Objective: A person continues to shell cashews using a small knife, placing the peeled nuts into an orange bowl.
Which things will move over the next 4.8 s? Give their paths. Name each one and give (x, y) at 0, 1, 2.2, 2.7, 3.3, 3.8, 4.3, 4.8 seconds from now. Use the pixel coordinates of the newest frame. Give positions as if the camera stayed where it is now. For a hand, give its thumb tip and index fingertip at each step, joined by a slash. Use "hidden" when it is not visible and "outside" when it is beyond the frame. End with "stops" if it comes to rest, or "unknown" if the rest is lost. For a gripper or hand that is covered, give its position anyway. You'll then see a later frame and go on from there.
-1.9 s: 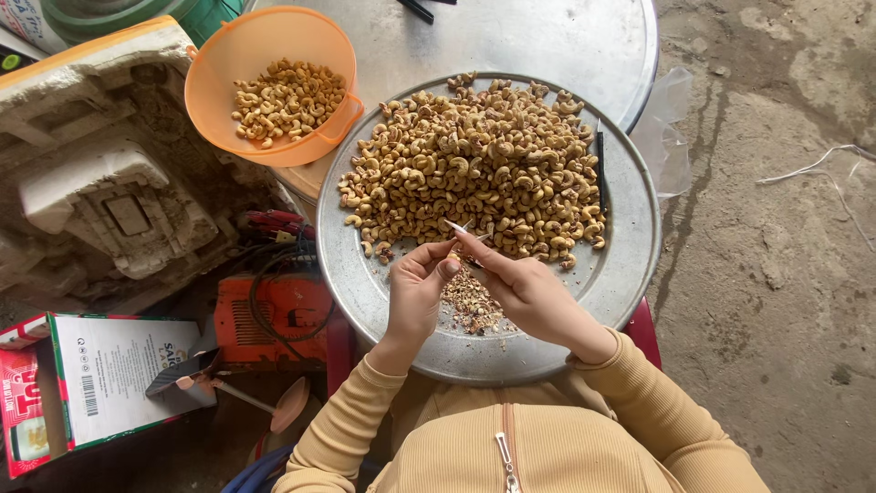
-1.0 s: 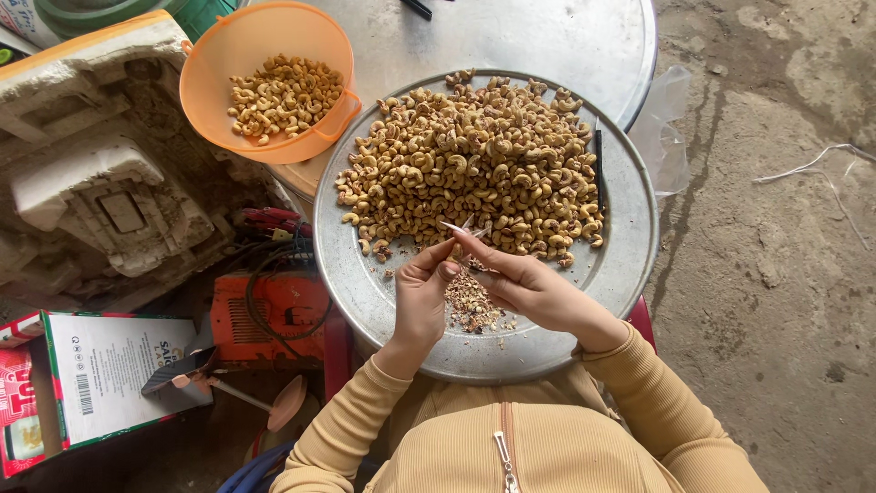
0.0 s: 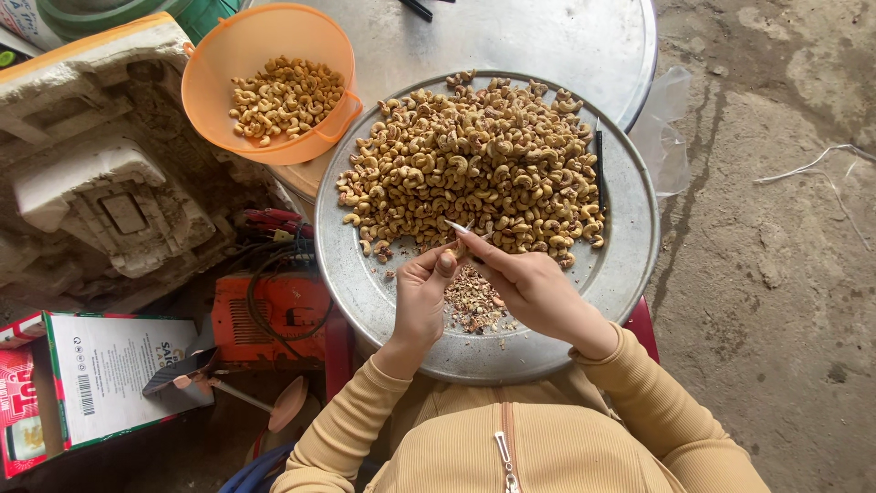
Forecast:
left hand: (452, 252)/(464, 239) (445, 250)/(460, 237) (441, 247)/(464, 235) (441, 248)/(463, 235) (441, 255)/(464, 237) (446, 253)/(464, 236) (450, 260)/(462, 258) (440, 257)/(462, 258)

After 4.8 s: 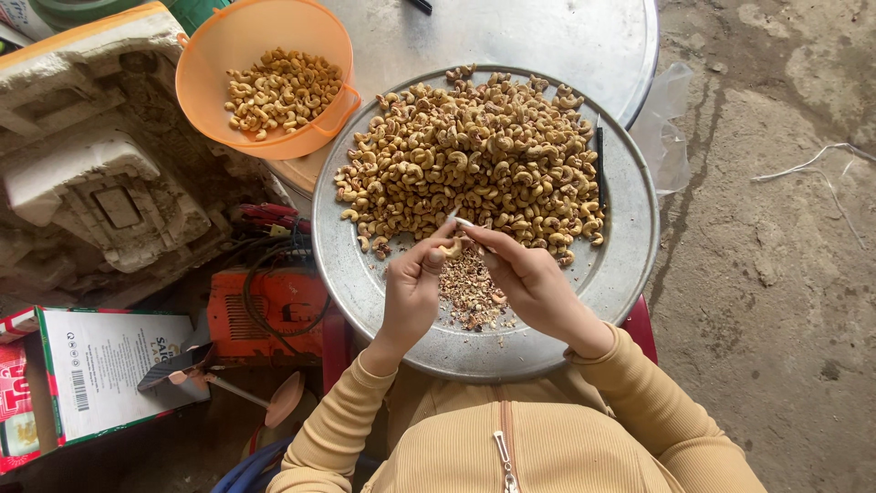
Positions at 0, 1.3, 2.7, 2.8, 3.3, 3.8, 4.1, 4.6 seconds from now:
small black-handled knife: (479, 248) (473, 265) (458, 267) (460, 263) (455, 263) (456, 268) (461, 263) (477, 249)
left hand: (440, 252)/(462, 253) (443, 267)/(450, 274) (433, 262)/(446, 274) (435, 264)/(448, 274) (428, 263)/(444, 276) (434, 265)/(444, 274) (440, 266)/(447, 272) (428, 255)/(435, 281)
right hand: (489, 257)/(465, 230) (490, 276)/(459, 236) (470, 280)/(449, 237) (471, 271)/(447, 235) (474, 278)/(447, 239) (472, 284)/(450, 243) (475, 275)/(451, 237) (493, 260)/(469, 223)

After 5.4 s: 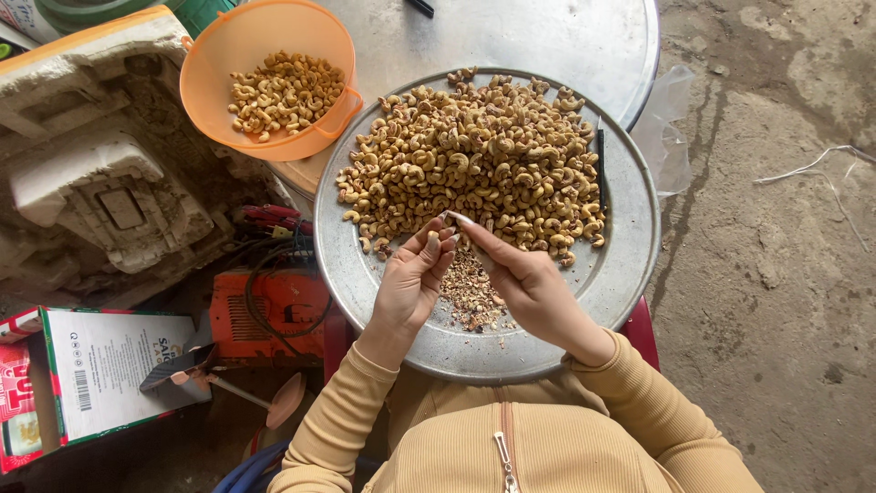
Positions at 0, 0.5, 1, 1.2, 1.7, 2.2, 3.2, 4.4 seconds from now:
small black-handled knife: (468, 242) (461, 266) (465, 261) (464, 264) (466, 256) (483, 240) (469, 266) hidden
curved cashew nut: (434, 237) (443, 251) (447, 253) (446, 252) (448, 252) (440, 234) (451, 248) (452, 248)
left hand: (429, 239)/(438, 225) (437, 263)/(454, 236) (447, 263)/(453, 243) (446, 260)/(453, 239) (445, 259)/(458, 241) (435, 238)/(446, 221) (457, 258)/(462, 231) (454, 256)/(462, 244)
right hand: (487, 260)/(461, 222) (471, 277)/(467, 212) (474, 271)/(455, 228) (476, 276)/(456, 229) (477, 268)/(455, 226) (494, 253)/(477, 204) (477, 279)/(449, 233) (484, 266)/(456, 231)

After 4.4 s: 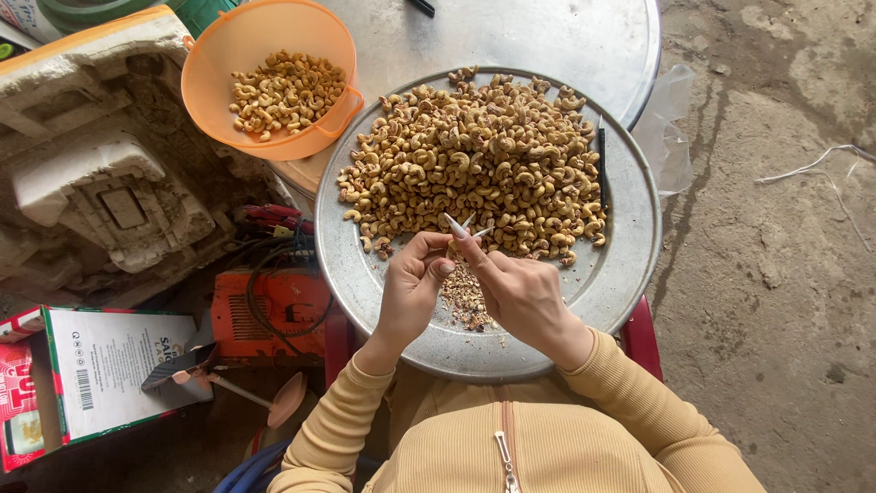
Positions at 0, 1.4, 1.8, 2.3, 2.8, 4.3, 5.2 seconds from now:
left hand: (453, 256)/(461, 245) (452, 252)/(457, 240) (450, 250)/(457, 245) (446, 249)/(456, 246) (446, 246)/(458, 246) (445, 247)/(456, 247) (427, 244)/(448, 239)

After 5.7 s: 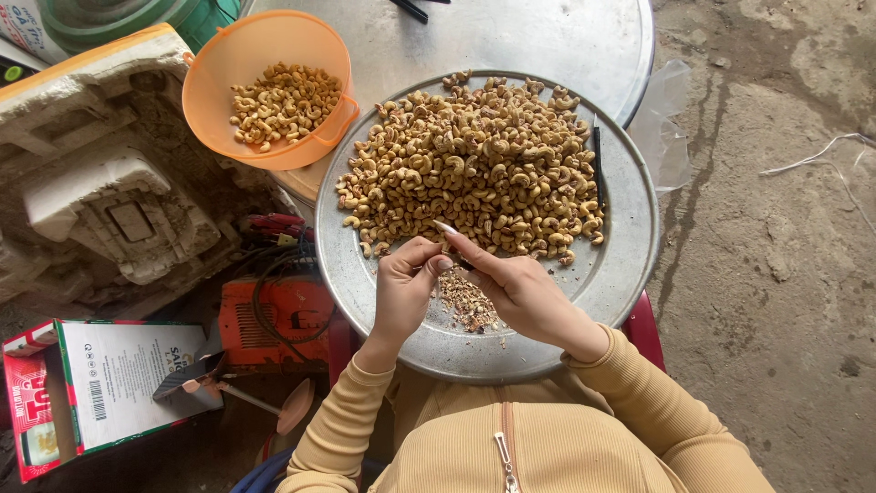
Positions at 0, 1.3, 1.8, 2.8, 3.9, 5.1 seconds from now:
small black-handled knife: (463, 264) (469, 262) (472, 265) (476, 264) (478, 272) (485, 266)
curved cashew nut: (445, 248) (452, 251) (458, 259) (465, 267) (462, 271) (455, 273)
left hand: (452, 256)/(452, 247) (452, 258)/(463, 243) (457, 262)/(465, 266) (458, 258)/(470, 271) (456, 266)/(469, 265) (454, 275)/(461, 276)
right hand: (474, 273)/(447, 230) (483, 271)/(454, 236) (488, 275)/(457, 239) (485, 273)/(458, 239) (489, 278)/(459, 240) (493, 274)/(461, 250)

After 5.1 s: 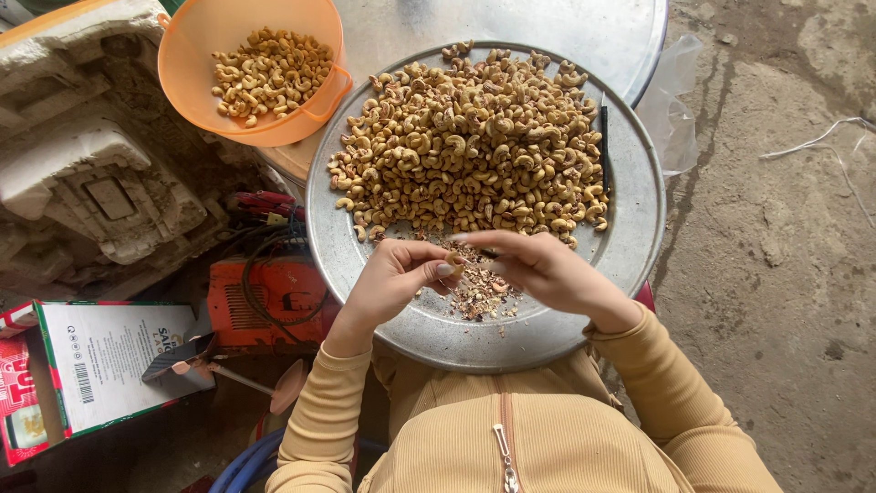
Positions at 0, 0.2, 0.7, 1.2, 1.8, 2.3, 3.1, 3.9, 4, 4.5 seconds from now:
small black-handled knife: (487, 255) (515, 212) (509, 230) (489, 236) (475, 243) (455, 258) (464, 261) (463, 262) (462, 263) (471, 253)
curved cashew nut: (454, 260) (418, 222) hidden hidden hidden hidden hidden hidden hidden hidden
small cashew piece with brown skin: hidden hidden (374, 238) (432, 225) (429, 233) (437, 241) (440, 254) (436, 252) (435, 251) (429, 240)
left hand: (454, 263)/(460, 263) (419, 223)/(435, 207) (386, 263)/(378, 250) (431, 229)/(436, 217) (426, 226)/(440, 225) (430, 235)/(449, 229) (462, 255)/(460, 245) (441, 253)/(451, 245) (440, 253)/(450, 245) (441, 246)/(437, 228)
right hand: (495, 263)/(461, 238) (519, 227)/(502, 164) (513, 241)/(499, 190) (495, 252)/(469, 211) (488, 260)/(464, 210) (466, 270)/(446, 212) (477, 271)/(448, 222) (478, 273)/(448, 228) (477, 273)/(447, 228) (481, 262)/(457, 213)

